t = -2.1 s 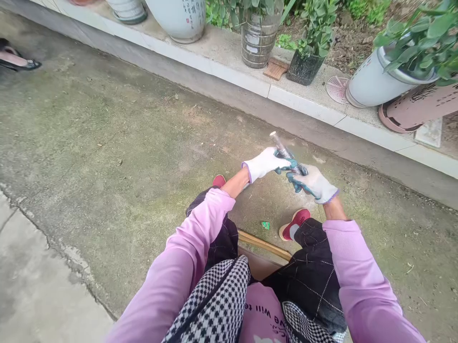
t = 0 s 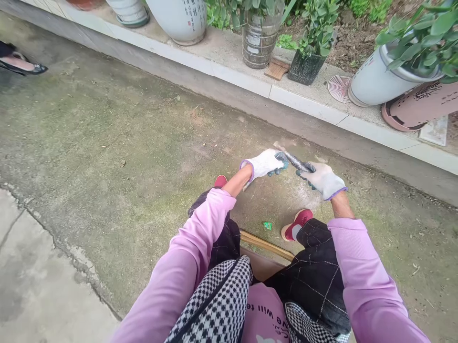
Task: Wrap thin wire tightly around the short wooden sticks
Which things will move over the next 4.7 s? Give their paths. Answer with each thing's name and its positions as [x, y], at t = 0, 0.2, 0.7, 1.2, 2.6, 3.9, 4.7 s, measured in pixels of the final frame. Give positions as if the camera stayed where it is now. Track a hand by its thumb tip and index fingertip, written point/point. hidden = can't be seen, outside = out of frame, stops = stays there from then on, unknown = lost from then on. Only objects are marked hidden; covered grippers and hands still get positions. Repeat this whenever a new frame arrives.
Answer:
short wooden stick wrapped in silver wire: hidden [295, 153] [289, 150] [299, 150] [295, 163] [293, 165] [290, 155]
left hand: [284, 168]/[284, 168] [289, 165]/[288, 164] [294, 156]/[295, 157] [292, 161]/[297, 156] [284, 164]/[286, 164] [283, 169]/[283, 169] [291, 165]/[290, 163]

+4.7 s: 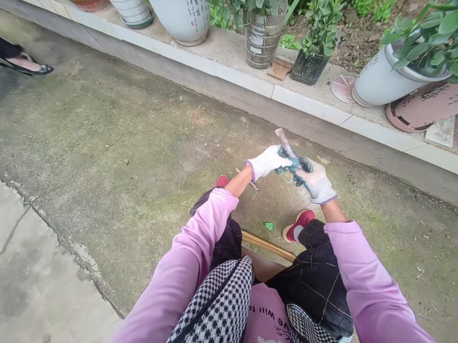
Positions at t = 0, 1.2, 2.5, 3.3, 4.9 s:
short wooden stick wrapped in silver wire: [292, 155] [284, 185] [295, 151] [289, 176] [293, 168]
left hand: [294, 165]/[292, 163] [281, 172]/[283, 172] [296, 161]/[296, 159] [281, 171]/[281, 172] [283, 174]/[285, 174]
right hand: [285, 168]/[291, 165] [289, 194]/[294, 193] [293, 162]/[298, 164] [290, 179]/[302, 181] [288, 176]/[299, 175]

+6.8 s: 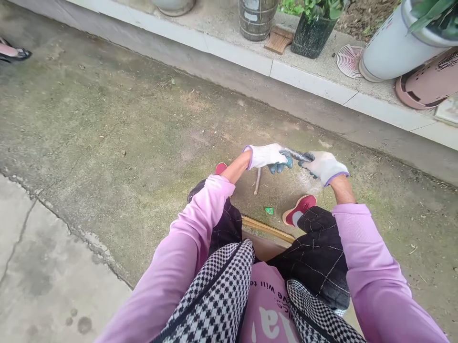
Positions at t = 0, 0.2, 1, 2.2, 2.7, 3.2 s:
short wooden stick wrapped in silver wire: [296, 154] [302, 137] [296, 142] [279, 168] [294, 157] [295, 151]
right hand: [295, 170]/[301, 170] [299, 153]/[307, 152] [295, 157]/[301, 156] [286, 180]/[293, 176] [297, 162]/[299, 162] [291, 155]/[295, 152]

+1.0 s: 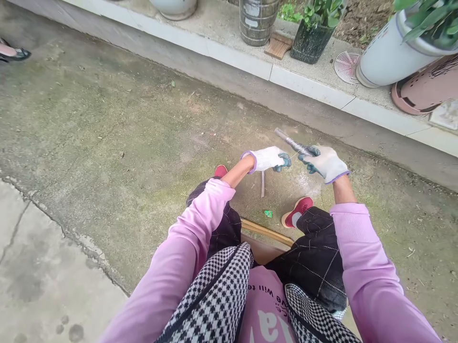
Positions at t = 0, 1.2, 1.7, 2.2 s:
short wooden stick wrapped in silver wire: [295, 146] [278, 171] [292, 160] [294, 154]
right hand: [294, 160]/[300, 159] [285, 183]/[291, 180] [295, 165]/[298, 165] [290, 158]/[294, 155]

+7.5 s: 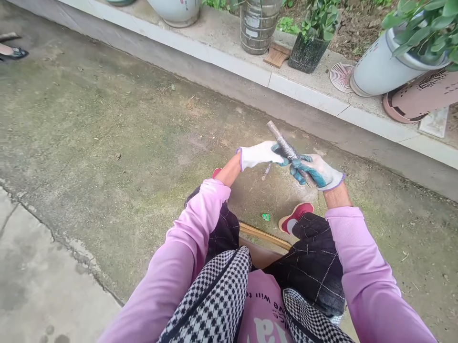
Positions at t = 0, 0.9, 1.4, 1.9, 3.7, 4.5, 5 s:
short wooden stick wrapped in silver wire: [287, 149] [282, 143] [313, 127] [292, 155] hidden [288, 168] [288, 172]
left hand: [284, 163]/[289, 159] [290, 135]/[284, 137] [286, 160]/[285, 159] [276, 161]/[274, 162] [278, 172]/[280, 175] [278, 171]/[279, 172] [278, 170]/[279, 170]
right hand: [288, 165]/[291, 166] [286, 162]/[293, 163] [310, 157]/[306, 164] [294, 161]/[305, 165] unknown

